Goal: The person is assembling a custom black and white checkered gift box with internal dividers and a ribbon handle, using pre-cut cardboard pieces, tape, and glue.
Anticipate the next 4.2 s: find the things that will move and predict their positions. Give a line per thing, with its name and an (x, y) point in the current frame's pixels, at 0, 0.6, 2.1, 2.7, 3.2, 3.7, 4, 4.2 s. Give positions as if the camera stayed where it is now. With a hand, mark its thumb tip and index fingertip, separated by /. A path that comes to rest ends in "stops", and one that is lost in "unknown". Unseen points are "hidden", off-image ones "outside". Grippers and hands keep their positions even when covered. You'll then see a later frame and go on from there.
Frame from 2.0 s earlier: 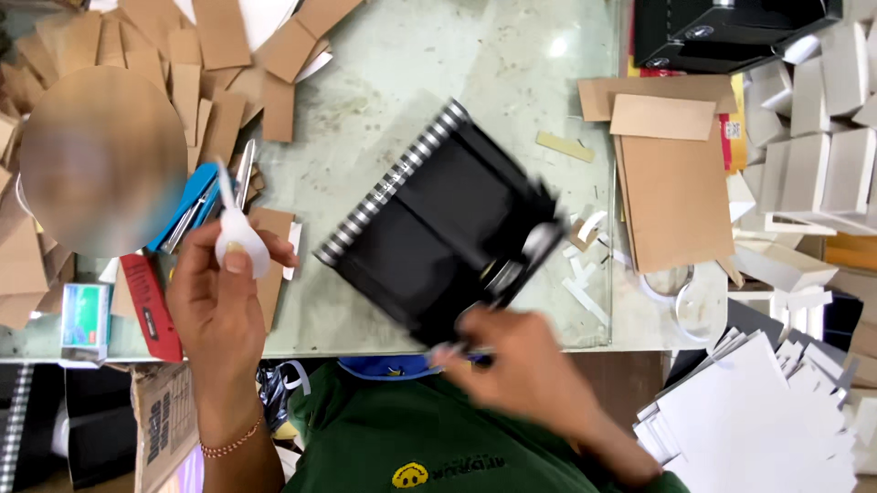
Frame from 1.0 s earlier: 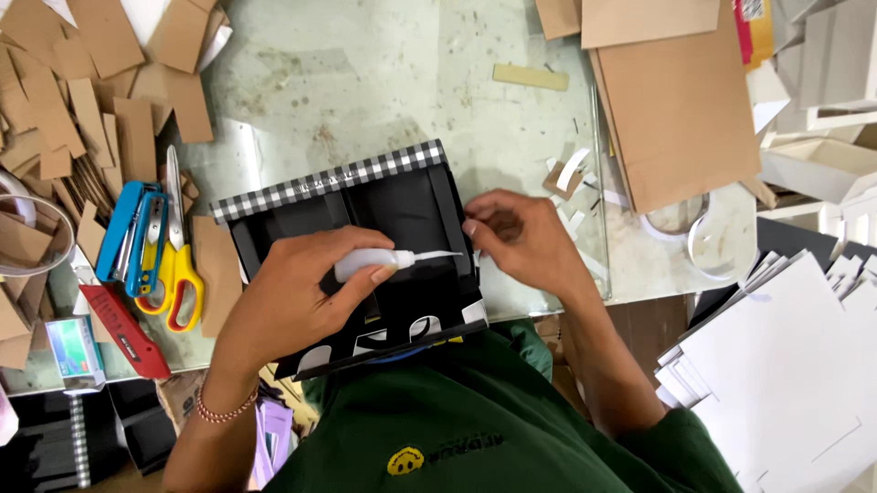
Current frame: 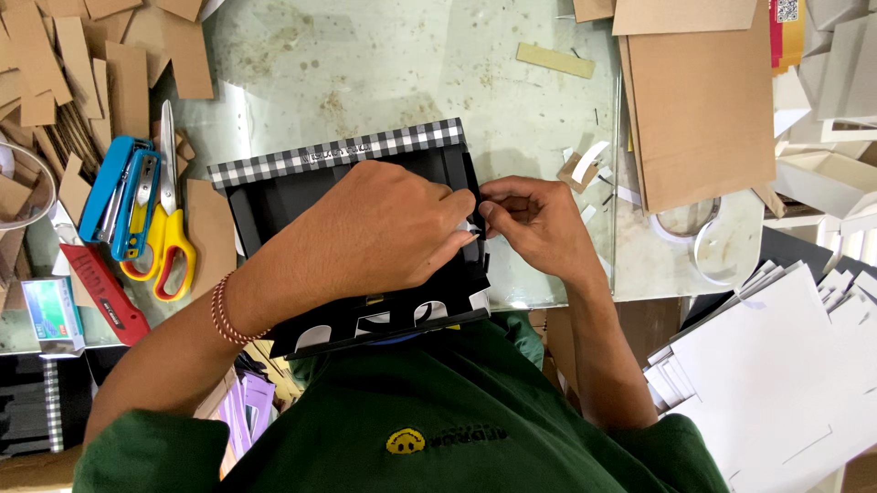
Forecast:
small white glue bottle: (463, 229) (462, 190) hidden hidden (97, 209) (78, 279) outside outside
left hand: (465, 237)/(431, 224) (466, 197)/(420, 194) (454, 186)/(440, 195) (476, 250)/(442, 238) (113, 231)/(114, 184) (105, 282)/(70, 270) outside (15, 351)/outside
right hand: (485, 206)/(475, 200) (483, 205)/(476, 199) (483, 204)/(472, 199) (483, 205)/(477, 195) (478, 205)/(477, 196) (514, 160)/(496, 154) (553, 168)/(533, 139) (533, 164)/(520, 129)

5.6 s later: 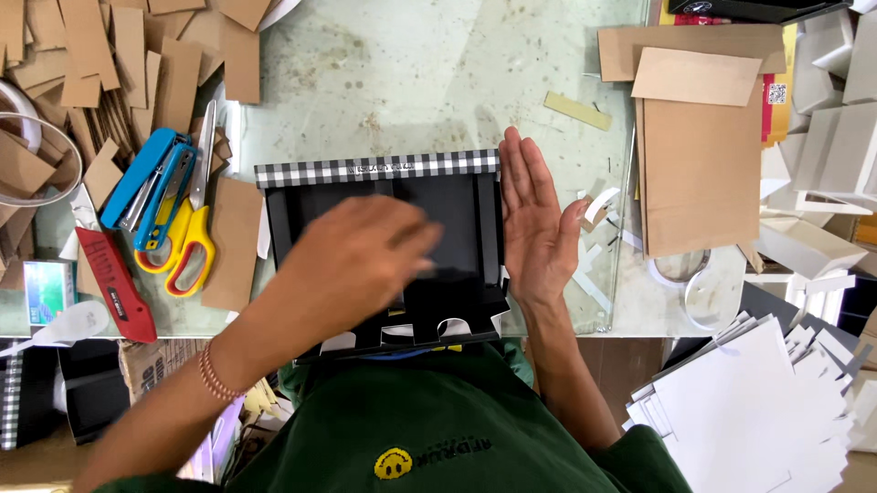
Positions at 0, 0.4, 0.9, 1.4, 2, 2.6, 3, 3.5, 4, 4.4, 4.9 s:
left hand: (428, 269)/(434, 236) (464, 280)/(488, 234) (462, 276)/(487, 234) (460, 274)/(484, 234) (458, 271)/(485, 235) (458, 277)/(488, 235) (455, 278)/(486, 237) (453, 276)/(485, 236) (453, 281)/(487, 239) stops
right hand: (583, 203)/(525, 142) (579, 202)/(518, 145) (578, 210)/(510, 142) (581, 213)/(510, 143) (603, 245)/(527, 175) (572, 250)/(508, 191) (565, 235)/(507, 176) (568, 328)/(509, 262) (555, 274)/(508, 210) (553, 218)/(506, 159) (551, 226)/(500, 171)

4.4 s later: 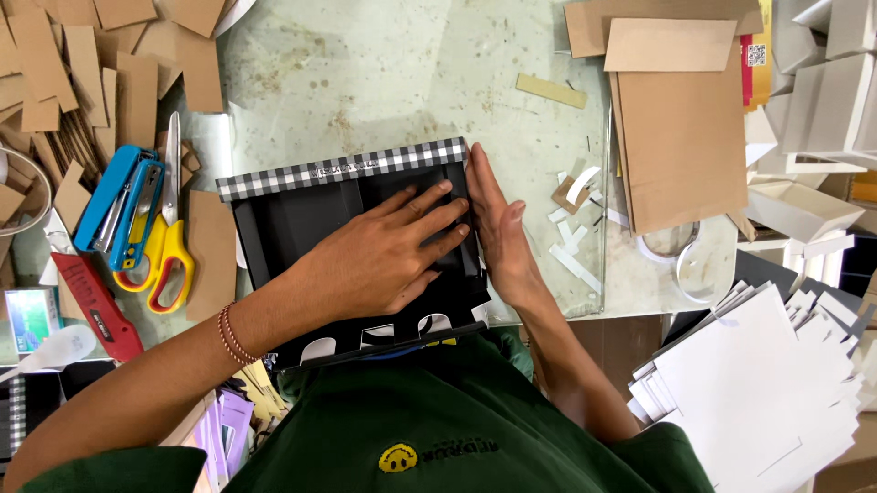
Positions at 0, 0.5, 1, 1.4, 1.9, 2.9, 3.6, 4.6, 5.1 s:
black gift box with checkered trim: (356, 252) (356, 258) (352, 258) (353, 258) (352, 260) (411, 198) (386, 202) (394, 227) (391, 236)
left hand: (435, 280)/(465, 228) (434, 281)/(464, 230) (432, 279)/(459, 231) (432, 278)/(457, 234) (263, 359)/(266, 280) (323, 230)/(327, 197) (457, 343)/(447, 295) (311, 196)/(307, 154) (323, 218)/(326, 173)
right hand: (524, 205)/(478, 149) (522, 214)/(472, 161) (528, 272)/(477, 216) (528, 311)/(489, 245) (442, 333)/(433, 311) (472, 263)/(483, 275) (449, 131)/(435, 118) (387, 175)/(346, 122) (394, 197)/(372, 146)

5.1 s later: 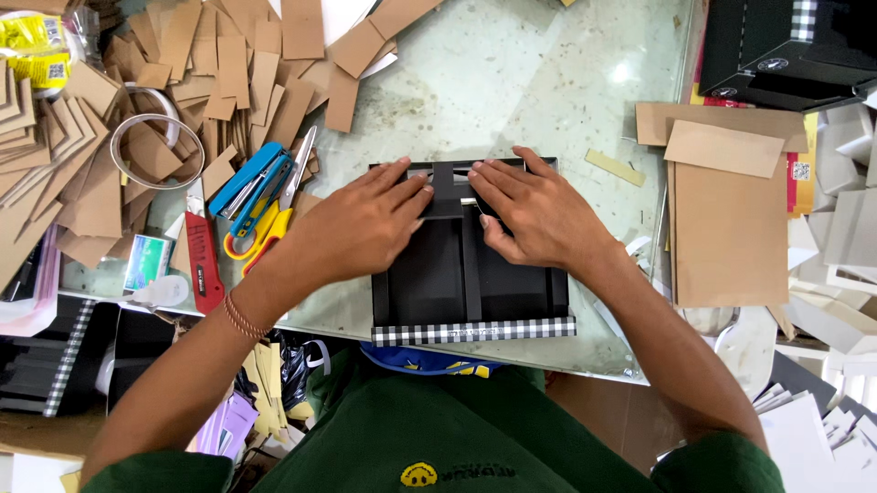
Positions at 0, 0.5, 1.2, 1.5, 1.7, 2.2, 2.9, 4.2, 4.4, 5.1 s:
white tape backing strip: hidden hidden (390, 189) (390, 189) (390, 189) (390, 189) (390, 189) (409, 199) (415, 205) (553, 236)
left hand: (422, 222)/(429, 190) (396, 178)/(415, 176) (367, 197)/(373, 188) (363, 201)/(373, 192) (364, 198)/(373, 190) (367, 197)/(374, 191) (371, 200)/(374, 194) (424, 214)/(392, 181) (396, 208)/(392, 193) (396, 199)/(399, 192)
right hand: (481, 218)/(470, 177) (421, 194)/(411, 183) (400, 172)/(399, 187) (400, 171)/(398, 187) (401, 170)/(399, 187) (400, 168)/(402, 190) (401, 168)/(402, 189) (415, 194)/(403, 190) (419, 208)/(428, 194) (542, 244)/(551, 263)

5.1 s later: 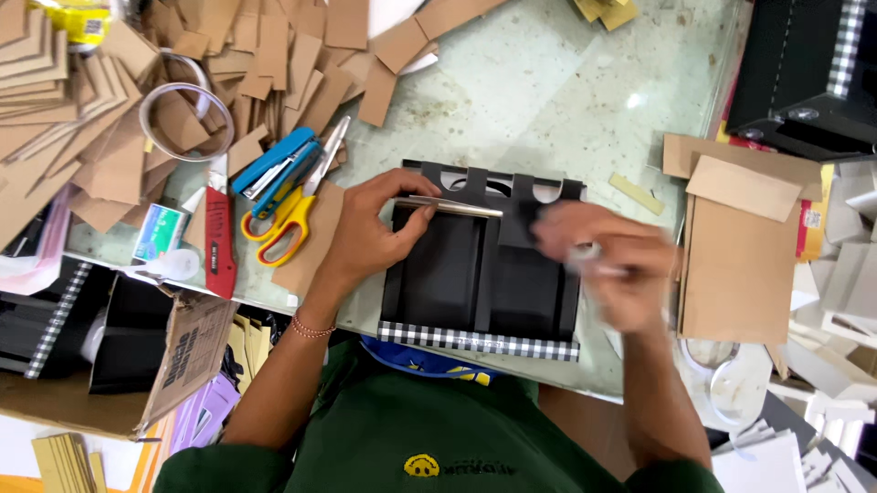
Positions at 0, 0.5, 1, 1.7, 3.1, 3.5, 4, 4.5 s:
white tape backing strip: (586, 257) (585, 336) (601, 381) stops
left hand: (431, 201)/(436, 194) (447, 243)/(435, 204) (490, 225)/(511, 213) (505, 205)/(512, 197) (510, 194)/(521, 200) stops
right hand: (578, 264)/(580, 283) (590, 334)/(591, 328) (525, 263)/(533, 228) (543, 187)/(534, 200) (539, 192)/(528, 203) stops

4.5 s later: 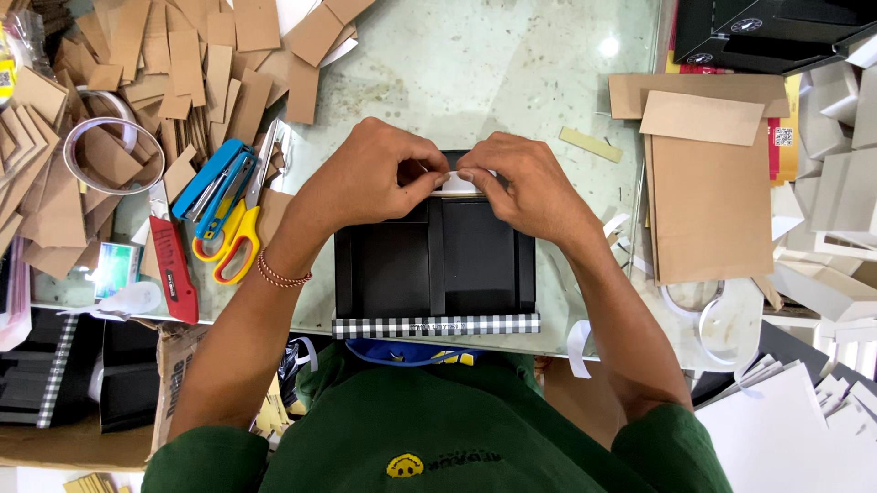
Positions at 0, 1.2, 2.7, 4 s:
white tape backing strip: (458, 182) (442, 187) (569, 354) hidden
left hand: (439, 178)/(449, 181) (428, 182)/(439, 187) (431, 190)/(440, 184) (391, 215)/(384, 201)
right hand: (462, 165)/(457, 182) (455, 199)/(452, 201) (547, 351)/(542, 346) (465, 206)/(468, 197)

